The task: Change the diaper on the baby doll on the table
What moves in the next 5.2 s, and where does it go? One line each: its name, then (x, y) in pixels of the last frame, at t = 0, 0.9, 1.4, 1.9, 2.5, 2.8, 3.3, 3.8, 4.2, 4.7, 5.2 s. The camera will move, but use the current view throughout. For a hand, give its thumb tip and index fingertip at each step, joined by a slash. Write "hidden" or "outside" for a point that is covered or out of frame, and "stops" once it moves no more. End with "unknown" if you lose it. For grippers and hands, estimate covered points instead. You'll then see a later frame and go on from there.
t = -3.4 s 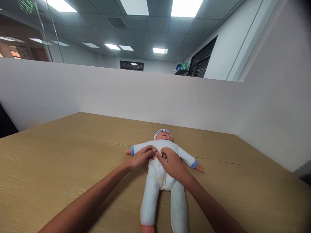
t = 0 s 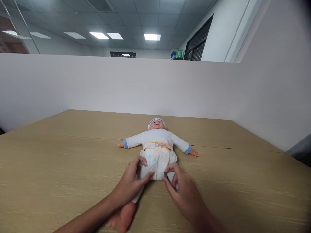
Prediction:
baby doll in white outfit: (157, 152) (157, 152) (157, 152) (157, 152) (157, 152) (157, 152) (156, 153) (158, 154) (171, 169) hidden hidden
white diaper with orange print: (158, 161) (157, 161) (157, 162) (157, 162) (157, 162) (157, 161) (157, 161) (159, 162) (176, 183) outside outside
left hand: (151, 173)/(147, 166) (153, 168)/(154, 168) (153, 167)/(155, 165) (150, 163)/(155, 162) (150, 165)/(151, 167) (149, 166)/(147, 171) (135, 148)/(134, 144) (140, 143)/(137, 137) (143, 153)/(136, 149) outside outside
right hand: (166, 178)/(166, 175) (164, 181)/(163, 179) (167, 171)/(171, 171) (165, 171)/(167, 176) (167, 173)/(166, 176) (168, 170)/(166, 174) (183, 149)/(184, 143) (176, 146)/(177, 141) (189, 152)/(187, 148) unknown

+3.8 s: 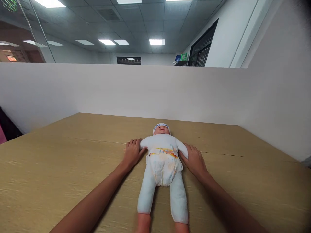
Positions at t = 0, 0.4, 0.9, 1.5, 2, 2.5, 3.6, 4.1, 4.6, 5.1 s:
baby doll in white outfit: (163, 159) (177, 175) hidden hidden hidden hidden outside hidden hidden hidden
white diaper with orange print: (164, 166) (182, 190) outside outside hidden hidden hidden hidden outside outside
left hand: (145, 147)/(142, 141) (149, 158)/(142, 154) outside outside unknown
right hand: (181, 151)/(182, 146) (195, 158)/(193, 154) unknown

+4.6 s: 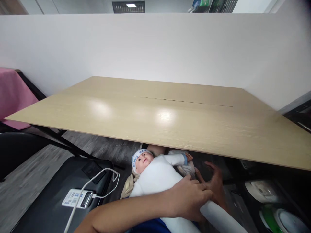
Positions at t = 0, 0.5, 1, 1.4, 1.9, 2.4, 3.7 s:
baby doll in white outfit: (165, 188) (163, 187) (172, 194) (191, 169) (184, 145) (175, 120) (171, 100)
left hand: (209, 221)/(208, 201) (205, 227)/(212, 207) (135, 200)/(126, 185) (158, 156)/(156, 140) (158, 132)/(151, 125) (156, 111)/(150, 108) (152, 95)/(150, 91)
right hand: (197, 169)/(203, 159) (169, 164)/(167, 160) (179, 167)/(170, 156) (207, 146)/(205, 141) (206, 137)/(208, 133) (192, 115)/(194, 112) (190, 100)/(193, 96)

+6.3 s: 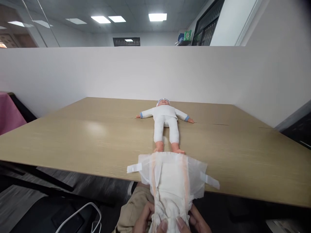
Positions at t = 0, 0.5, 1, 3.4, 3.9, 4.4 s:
baby doll in white outfit: (165, 120) (165, 120) (165, 120) (158, 107) (161, 109) (164, 112)
white diaper with orange print: hidden hidden (169, 182) hidden hidden (164, 131)

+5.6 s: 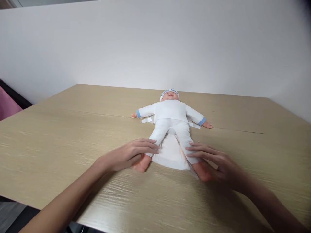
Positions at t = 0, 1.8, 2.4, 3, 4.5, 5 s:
white diaper with orange print: (171, 148) (170, 128) (169, 133) (167, 131) stops
left hand: (145, 154)/(161, 155) (162, 110)/(160, 119) (191, 128)/(186, 122) (186, 131)/(186, 110) (147, 116)/(145, 121) (149, 113)/(145, 118)
right hand: (199, 161)/(188, 156) (182, 118)/(180, 121) (195, 136)/(203, 141) (181, 115)/(184, 121) (157, 123)/(163, 122) (154, 125)/(153, 124)

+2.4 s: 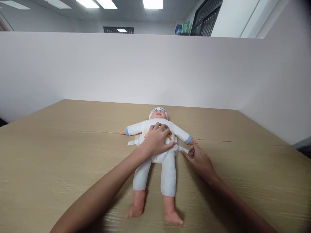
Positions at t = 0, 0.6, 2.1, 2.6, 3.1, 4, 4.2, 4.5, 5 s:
left hand: (177, 144)/(172, 137) (173, 147)/(171, 127) (136, 133)/(135, 139) (138, 131)/(134, 136) (142, 131)/(139, 137) (148, 136)/(147, 130) (146, 135)/(144, 136) (153, 177)/(150, 180) (155, 163)/(149, 165)
right hand: (182, 150)/(190, 154) (168, 132)/(171, 137) (146, 140)/(151, 139) (143, 142)/(142, 141) (142, 138)/(145, 132) (154, 132)/(153, 132) (157, 134)/(155, 131) (161, 175)/(160, 178) (163, 164)/(164, 170)

